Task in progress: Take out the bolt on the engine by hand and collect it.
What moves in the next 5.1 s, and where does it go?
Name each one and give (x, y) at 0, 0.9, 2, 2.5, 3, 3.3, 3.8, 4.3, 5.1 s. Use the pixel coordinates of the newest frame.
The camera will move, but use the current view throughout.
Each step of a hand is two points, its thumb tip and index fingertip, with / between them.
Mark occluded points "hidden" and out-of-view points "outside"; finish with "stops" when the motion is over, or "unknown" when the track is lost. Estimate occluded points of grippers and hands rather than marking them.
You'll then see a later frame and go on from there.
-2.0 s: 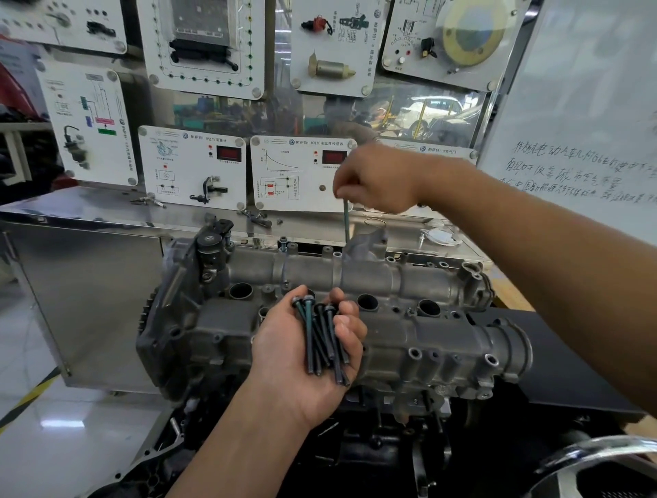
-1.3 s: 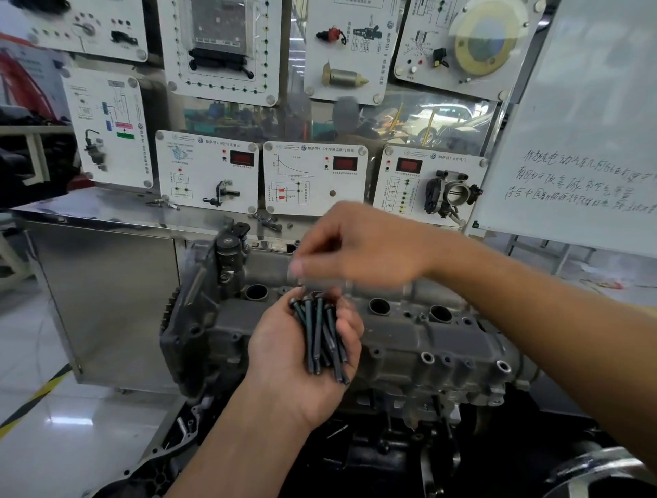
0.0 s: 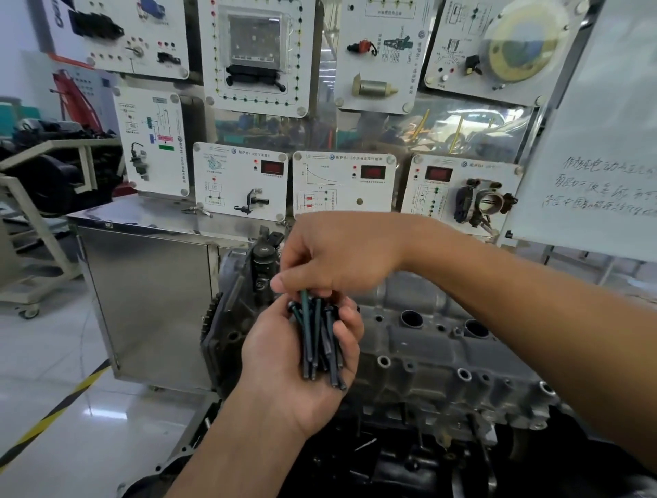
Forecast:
bunch of long dark bolts: (318, 340) (283, 331) (420, 401) outside outside outside outside outside outside
left hand: (311, 283)/(347, 284) (281, 282)/(309, 286) (399, 329)/(446, 339) unknown
right hand: (275, 281)/(315, 295) (275, 251)/(286, 246) (401, 341)/(407, 333) outside outside outside outside outside outside

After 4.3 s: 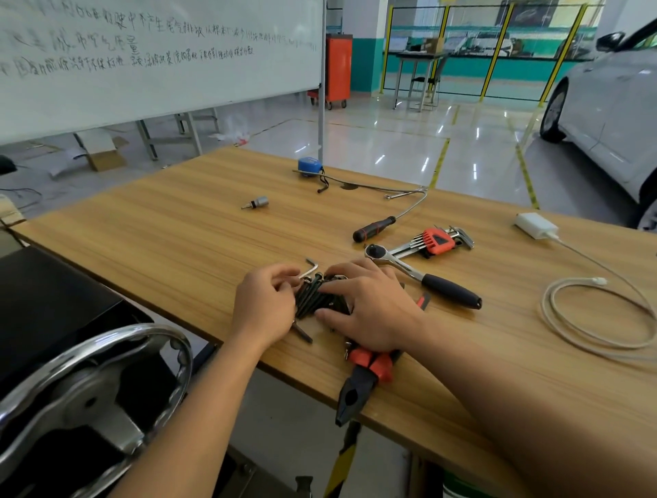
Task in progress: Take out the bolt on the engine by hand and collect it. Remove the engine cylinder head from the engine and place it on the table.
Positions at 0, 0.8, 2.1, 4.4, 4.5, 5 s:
bunch of long dark bolts: (316, 297) (328, 290) hidden (332, 288) stops
grey metal cylinder head cover: hidden hidden hidden outside outside (143, 196)
left hand: (288, 280)/(305, 268) (311, 299)/(310, 287) unknown

